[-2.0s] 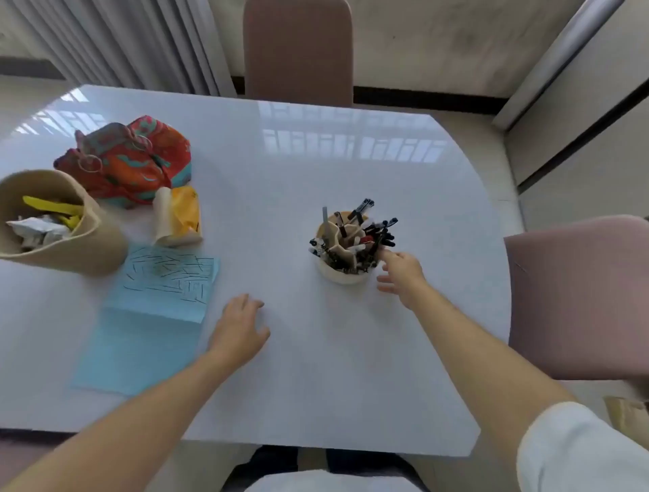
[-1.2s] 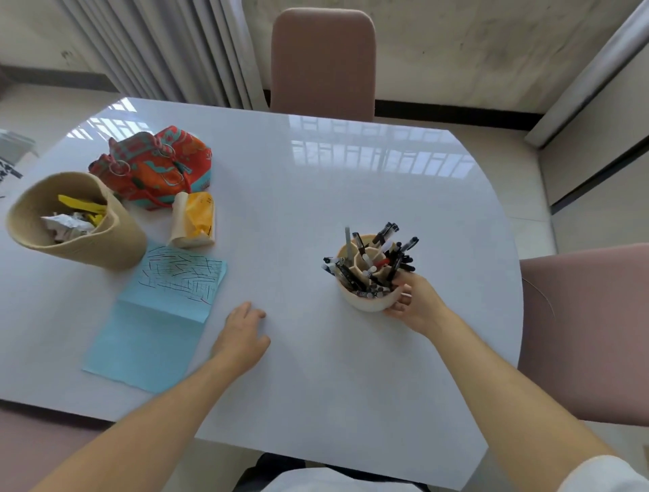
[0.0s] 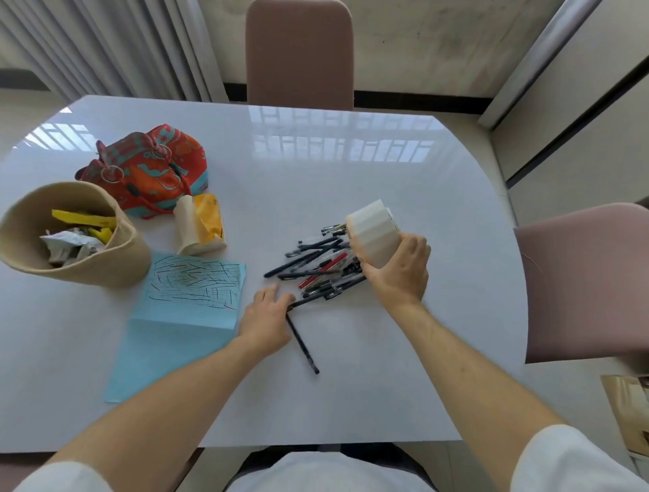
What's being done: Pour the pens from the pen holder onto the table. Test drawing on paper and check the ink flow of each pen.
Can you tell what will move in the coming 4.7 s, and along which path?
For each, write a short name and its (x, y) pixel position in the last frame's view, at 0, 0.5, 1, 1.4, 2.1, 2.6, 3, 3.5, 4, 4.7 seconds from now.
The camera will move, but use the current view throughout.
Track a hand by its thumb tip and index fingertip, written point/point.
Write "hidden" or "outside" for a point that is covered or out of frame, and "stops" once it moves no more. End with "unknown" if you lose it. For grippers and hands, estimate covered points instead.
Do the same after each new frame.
round cream pen holder: (373, 233) (405, 218) (452, 242) (435, 243) stops
blue scribbled paper: (180, 325) (180, 325) (180, 325) (180, 325) (182, 325) (231, 376) (304, 380) (357, 380) stops
black capped pen: (302, 344) (302, 344) (302, 344) (302, 344) (302, 344) (325, 343) (367, 348) (395, 351) (430, 323) (362, 333)
left hand: (281, 329)/(293, 296) (283, 332)/(293, 295) (278, 337)/(281, 305) (258, 363)/(253, 337) (193, 354)/(197, 321) (250, 390)/(242, 352) (332, 377)/(311, 353) (372, 381)/(371, 376) (312, 369)/(309, 377) (338, 378)/(331, 378)
right hand: (361, 265)/(399, 242) (405, 255)/(433, 228) (463, 252)/(466, 260) (455, 257)/(451, 262) (302, 358)/(316, 352) (326, 353)/(329, 357) (361, 357)/(363, 361) (381, 362)/(382, 361) (414, 318)/(410, 330) (354, 334)/(347, 333)

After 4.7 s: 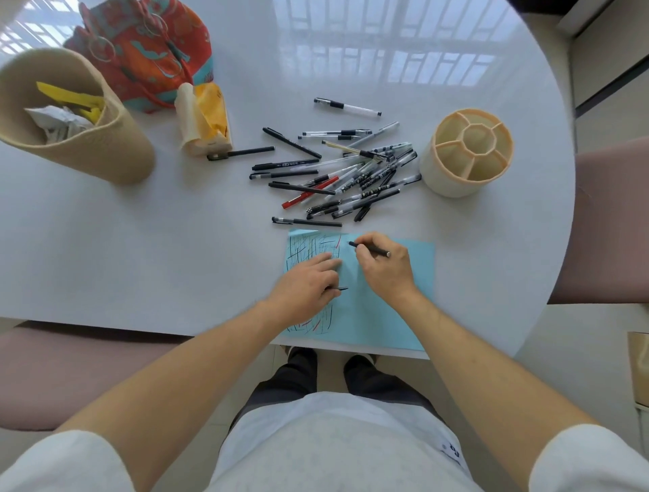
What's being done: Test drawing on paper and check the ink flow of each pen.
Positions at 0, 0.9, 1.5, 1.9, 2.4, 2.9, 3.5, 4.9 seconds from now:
blue scribbled paper: (357, 291) (358, 291) (358, 292) (363, 291) (378, 282) (394, 276) (421, 268) (337, 302)
black capped pen: (370, 249) (379, 250) (382, 257) (388, 261) (380, 257) (372, 257) (255, 251) (211, 243)
black capped pen: (306, 222) (306, 222) (306, 222) (306, 222) (306, 222) (306, 222) (306, 222) (288, 219)
left hand: (340, 291)/(333, 291) (340, 288)/(333, 291) (341, 289)/(334, 292) (329, 275)/(326, 275) (331, 279)/(327, 279) (339, 270)/(331, 275) (246, 272)/(245, 271) (315, 305)/(324, 282)
right hand: (361, 249)/(354, 248) (371, 252)/(366, 250) (373, 256)/(367, 256) (377, 261)/(374, 264) (370, 256)/(367, 260) (357, 256)/(356, 263) (392, 294)/(380, 263) (284, 215)/(288, 212)

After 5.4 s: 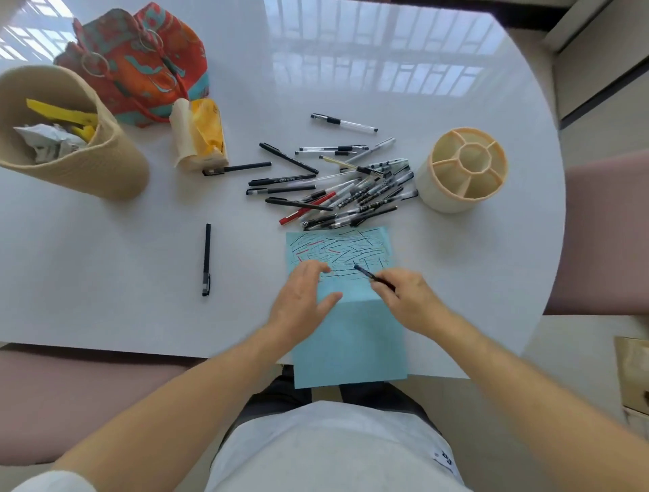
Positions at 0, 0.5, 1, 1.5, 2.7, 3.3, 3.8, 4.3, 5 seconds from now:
black capped pen: (377, 279) (380, 320) (441, 292) (412, 306) (435, 322) (485, 285) (469, 272) stops
black capped pen: (373, 215) (373, 215) (373, 215) (373, 215) (373, 215) (373, 215) (372, 213) (389, 276) (398, 297)
left hand: (337, 294)/(330, 272) (365, 316)/(357, 313) (342, 304)/(339, 302) (345, 316)/(341, 311) (370, 310)/(369, 312) (335, 315)/(334, 274) (327, 319)/(330, 280) (363, 292)/(365, 292) (328, 307)/(323, 304)
right hand: (376, 284)/(378, 291) (376, 318)/(380, 328) (434, 298)/(425, 287) (390, 289)/(378, 296) (393, 303)/(387, 306) (451, 269)/(463, 284) (377, 208)/(378, 219) (392, 267)/(386, 275) (388, 294)/(381, 292)

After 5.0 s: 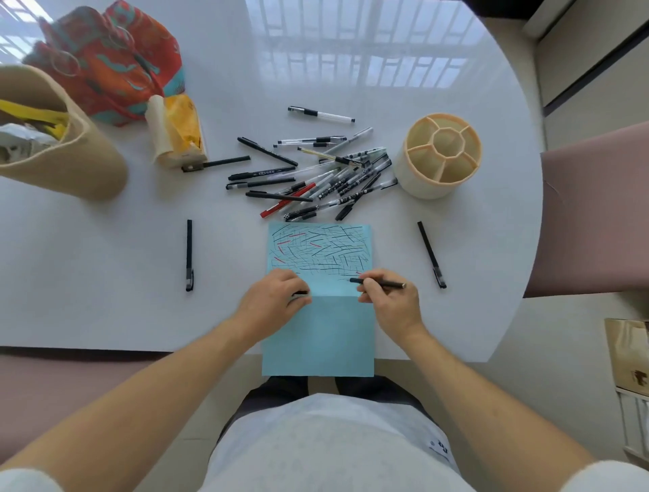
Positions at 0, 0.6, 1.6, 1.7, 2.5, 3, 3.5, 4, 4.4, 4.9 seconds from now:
black capped pen: (378, 283) (377, 289) (373, 275) (401, 257) (412, 253) (420, 249) stops
black pen with white pattern: (369, 190) (369, 190) (369, 190) (369, 190) (366, 177) (368, 248) (416, 269) (345, 284) (365, 276) (359, 279)
left hand: (310, 297)/(305, 294) (310, 295)/(310, 290) (347, 296)/(344, 288) (338, 291)/(334, 267) (301, 299)/(304, 269) (329, 277)/(330, 252) (296, 281)/(294, 282) (312, 295)/(312, 290) (312, 291)/(312, 285) (319, 288)/(320, 284)
right hand: (368, 281)/(361, 279) (370, 286)/(363, 282) (367, 270)/(362, 283) (395, 251)/(395, 269) (373, 192)/(366, 187) (364, 245)/(362, 249) (405, 267)/(399, 270) (337, 284)/(332, 278) (358, 275)/(355, 274) (352, 276)/(350, 278)

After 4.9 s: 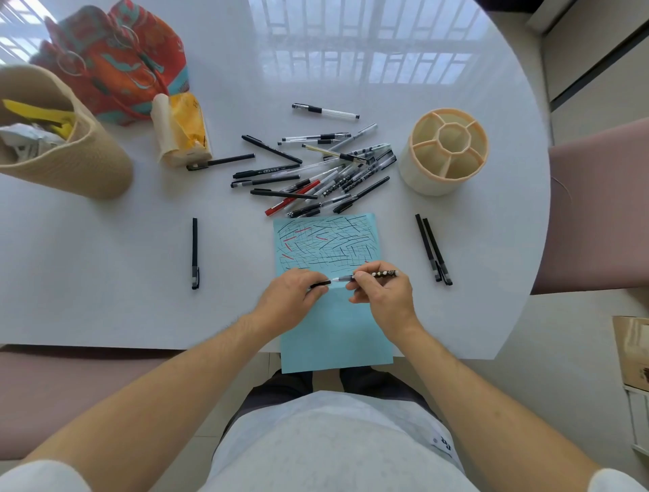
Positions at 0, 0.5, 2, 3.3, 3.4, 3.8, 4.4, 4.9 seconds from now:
black pen with white pattern: (365, 276) (368, 275) (410, 244) stops
black capped pen: (361, 195) (361, 195) (370, 263) (365, 273) (369, 272) (360, 279) (385, 256) (395, 252)
left hand: (324, 285)/(325, 281) (331, 280)/(334, 284) (347, 280)/(351, 262) (314, 291)/(312, 287) (315, 290)/(312, 286) (325, 287)/(321, 282) (349, 286)/(342, 271) (297, 300)/(299, 276)
right hand: (358, 273)/(356, 275) (362, 272)/(357, 277) (371, 267)/(364, 266) (366, 276)/(357, 274) (369, 276)/(361, 274) (359, 281)/(353, 281) (382, 250)/(379, 266) (378, 228)/(384, 233)

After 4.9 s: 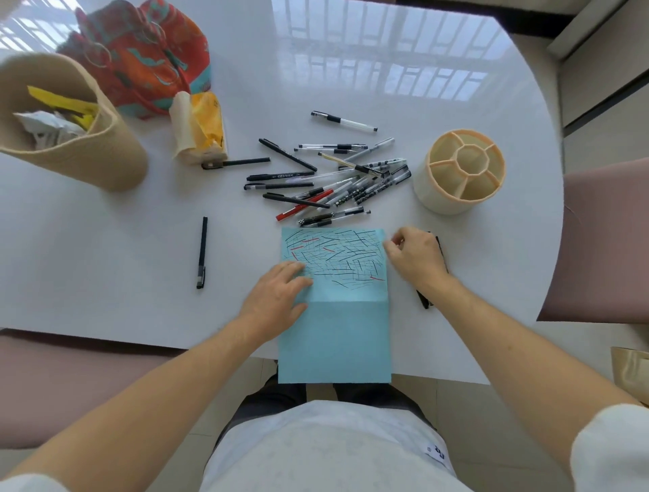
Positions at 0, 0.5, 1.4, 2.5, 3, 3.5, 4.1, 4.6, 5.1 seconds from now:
clear pen with black grip: (340, 218) (332, 222) (387, 261) (402, 297) (399, 294) (402, 297) (365, 300) (254, 251) (207, 251)
left hand: (301, 309)/(305, 284) (297, 316)/(303, 294) (322, 297)/(321, 268) (311, 315)/(308, 311) (319, 306)/(317, 302) (317, 308)/(315, 304) (328, 305)/(326, 305) (248, 278)/(243, 280) (207, 273)/(195, 273)
right hand: (388, 243)/(394, 248) (332, 221)/(338, 229) (384, 261)/(384, 259) (390, 295)/(381, 292) (386, 290)/(384, 288) (392, 292)/(388, 292) (353, 298)/(351, 301) (353, 221)/(350, 220) (341, 212)/(343, 209)

